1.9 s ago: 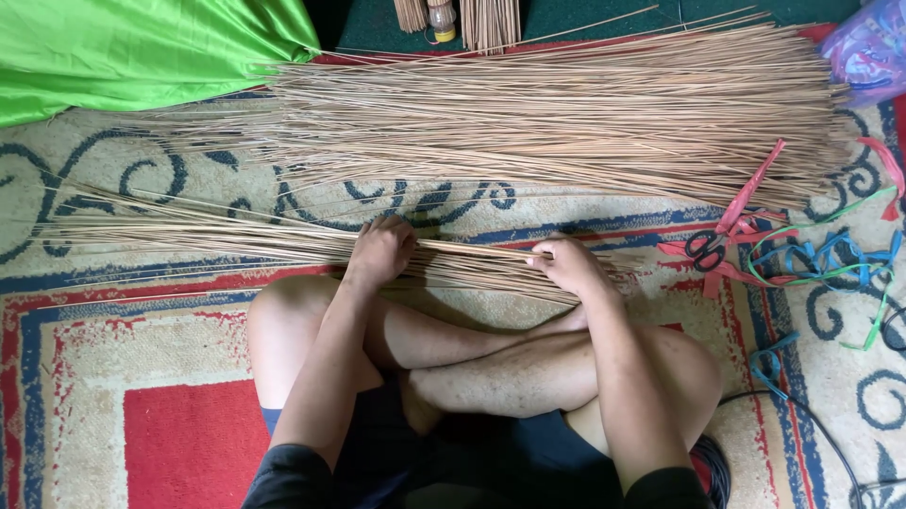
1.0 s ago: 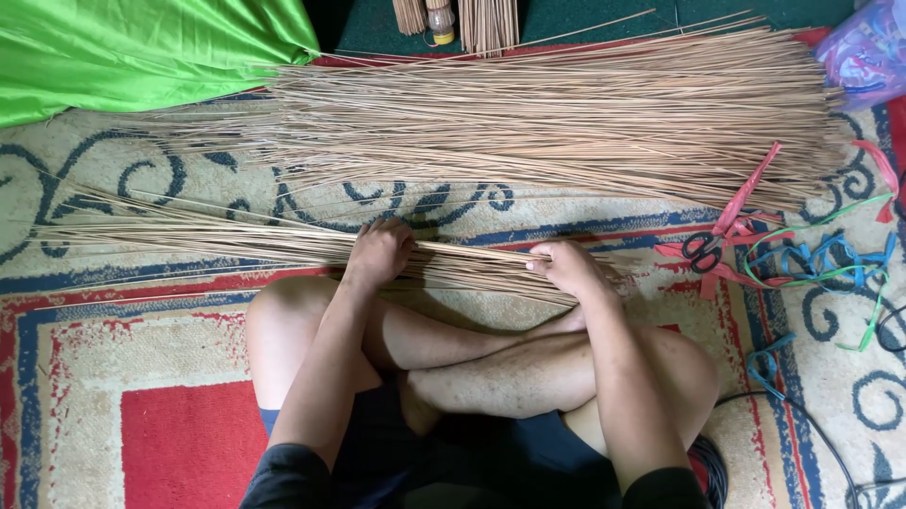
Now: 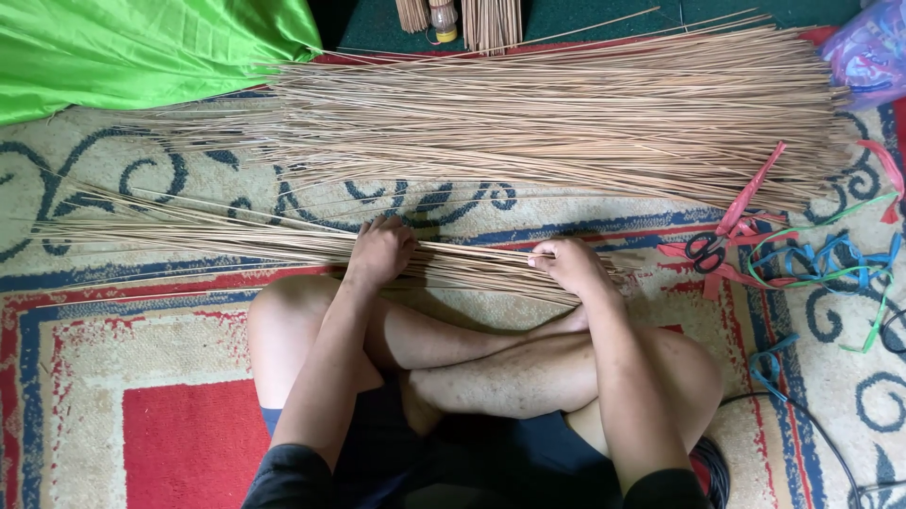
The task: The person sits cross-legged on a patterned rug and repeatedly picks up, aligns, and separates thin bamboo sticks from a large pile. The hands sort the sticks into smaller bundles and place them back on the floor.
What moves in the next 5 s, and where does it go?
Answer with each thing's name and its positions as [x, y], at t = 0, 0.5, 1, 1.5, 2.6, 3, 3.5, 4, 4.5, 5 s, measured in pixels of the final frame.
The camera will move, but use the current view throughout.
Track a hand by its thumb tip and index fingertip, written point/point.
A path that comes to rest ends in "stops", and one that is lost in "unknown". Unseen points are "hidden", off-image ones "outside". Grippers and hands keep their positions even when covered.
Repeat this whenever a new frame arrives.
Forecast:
left hand: [413, 246]/[409, 244] [413, 244]/[411, 243] [413, 246]/[412, 242] [415, 246]/[412, 242] [412, 295]/[419, 246] [417, 265]/[414, 260] [414, 257]/[414, 251] [450, 243]/[431, 224] [436, 205]/[435, 199] [377, 204]/[373, 208]
right hand: [532, 266]/[531, 263] [532, 265]/[528, 263] [533, 266]/[529, 265] [532, 264]/[530, 261] [519, 305]/[511, 257] [526, 306]/[523, 282] [524, 290]/[529, 273] [519, 268]/[528, 250] [529, 247]/[528, 226] [557, 224]/[553, 217]

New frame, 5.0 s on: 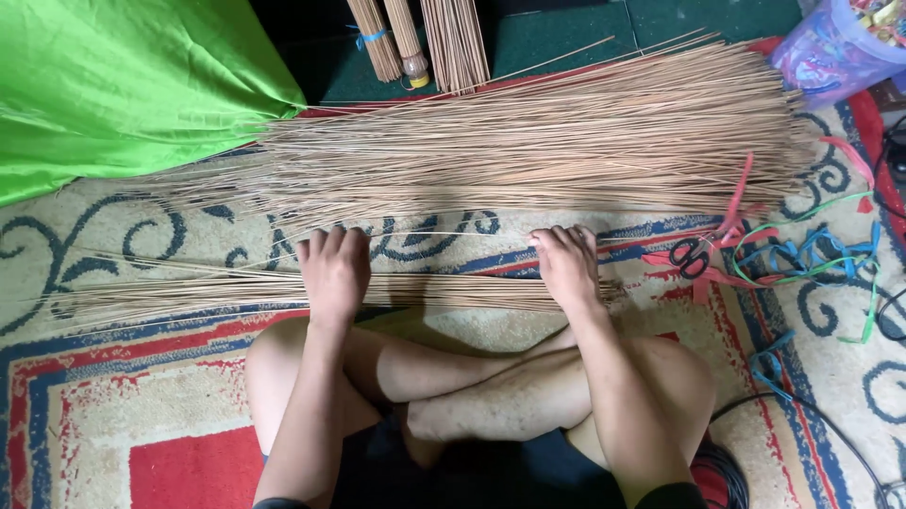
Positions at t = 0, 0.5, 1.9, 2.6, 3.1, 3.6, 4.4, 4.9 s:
single thin bamboo stick: [425, 233] [423, 244] [469, 285] [448, 281] [442, 280] [434, 268] [446, 273] [454, 278]
left hand: [361, 243]/[358, 247] [358, 264]/[349, 271] [414, 303]/[408, 306] [410, 291]/[403, 294] [417, 293]/[413, 295] [392, 276]/[386, 278] [401, 283]/[396, 285] [423, 290]/[419, 288]
right hand: [536, 246]/[531, 239] [549, 255]/[553, 254] [521, 300]/[517, 297] [528, 287]/[518, 284] [509, 292]/[495, 286] [536, 283]/[536, 287] [519, 282]/[526, 283] [517, 295]/[514, 290]

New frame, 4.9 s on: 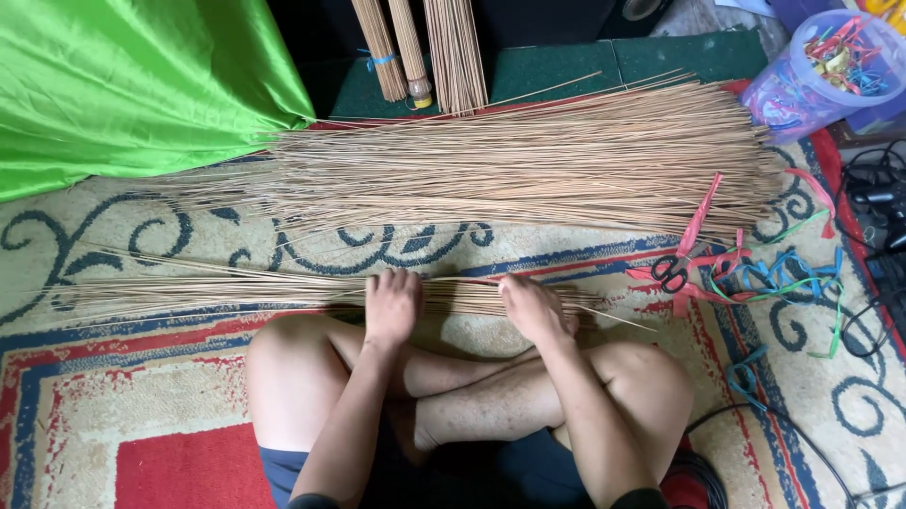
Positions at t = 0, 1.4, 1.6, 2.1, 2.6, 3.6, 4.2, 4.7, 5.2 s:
single thin bamboo stick: [446, 279] [438, 251] [445, 280] [443, 280] [445, 281] [443, 272] [445, 281] [445, 259] [445, 280]
left hand: [417, 289]/[412, 287] [372, 267]/[368, 272] [414, 284]/[408, 288] [407, 285]/[396, 286] [412, 279]/[400, 282] [389, 280]/[385, 279] [415, 288]/[408, 290] [390, 268]/[382, 273] [417, 279]/[402, 281]
right hand: [506, 295]/[503, 291] [530, 271]/[524, 267] [499, 289]/[489, 282] [499, 289]/[500, 288] [504, 293]/[501, 290] [506, 286]/[505, 281] [494, 288]/[490, 286] [514, 271]/[516, 270] [494, 284]/[499, 282]

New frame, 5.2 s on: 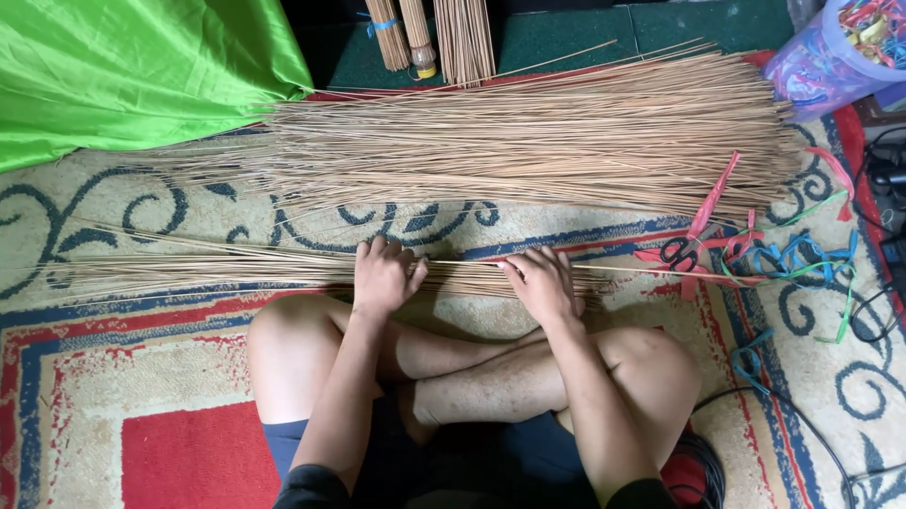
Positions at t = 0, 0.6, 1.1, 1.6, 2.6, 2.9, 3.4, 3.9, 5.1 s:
single thin bamboo stick: [453, 262] [433, 250] [437, 262] [420, 250] [454, 239] [458, 245] [448, 254] [434, 253] hidden
left hand: [424, 260]/[408, 262] [399, 252]/[380, 256] [432, 266]/[413, 267] [404, 254]/[392, 258] [394, 251]/[387, 258] [398, 253]/[392, 258] [412, 254]/[406, 259] [400, 257]/[393, 258] [422, 278]/[414, 280]
right hand: [503, 266]/[508, 264] [519, 258]/[528, 256] [494, 269]/[499, 268] [518, 263]/[522, 264] [532, 254]/[530, 252] [527, 261]/[522, 260] [510, 262]/[505, 259] [514, 265]/[509, 261] [523, 300]/[526, 280]

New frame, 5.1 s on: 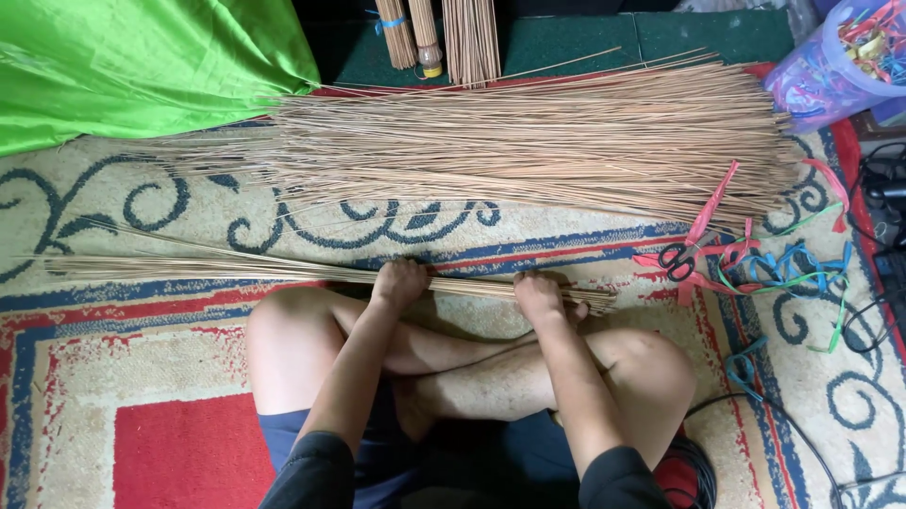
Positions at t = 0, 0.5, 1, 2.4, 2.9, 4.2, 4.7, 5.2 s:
small bundle of thin bamboo sticks: [337, 274] [338, 269] [279, 252] [286, 262] [309, 259] [305, 256] [309, 254] [331, 265]
left hand: [420, 276]/[413, 278] [409, 273]/[407, 266] [359, 249]/[349, 246] [377, 253]/[371, 259] [392, 246]/[379, 255] [393, 239]/[383, 250] [396, 253]/[387, 258] [416, 254]/[410, 258]
right hand: [520, 302]/[524, 282] [518, 299]/[524, 273] [555, 281]/[563, 254] [562, 240]/[552, 239] [599, 236]/[593, 222] [603, 233]/[597, 228] [626, 228]/[581, 220] [632, 223]/[610, 216]

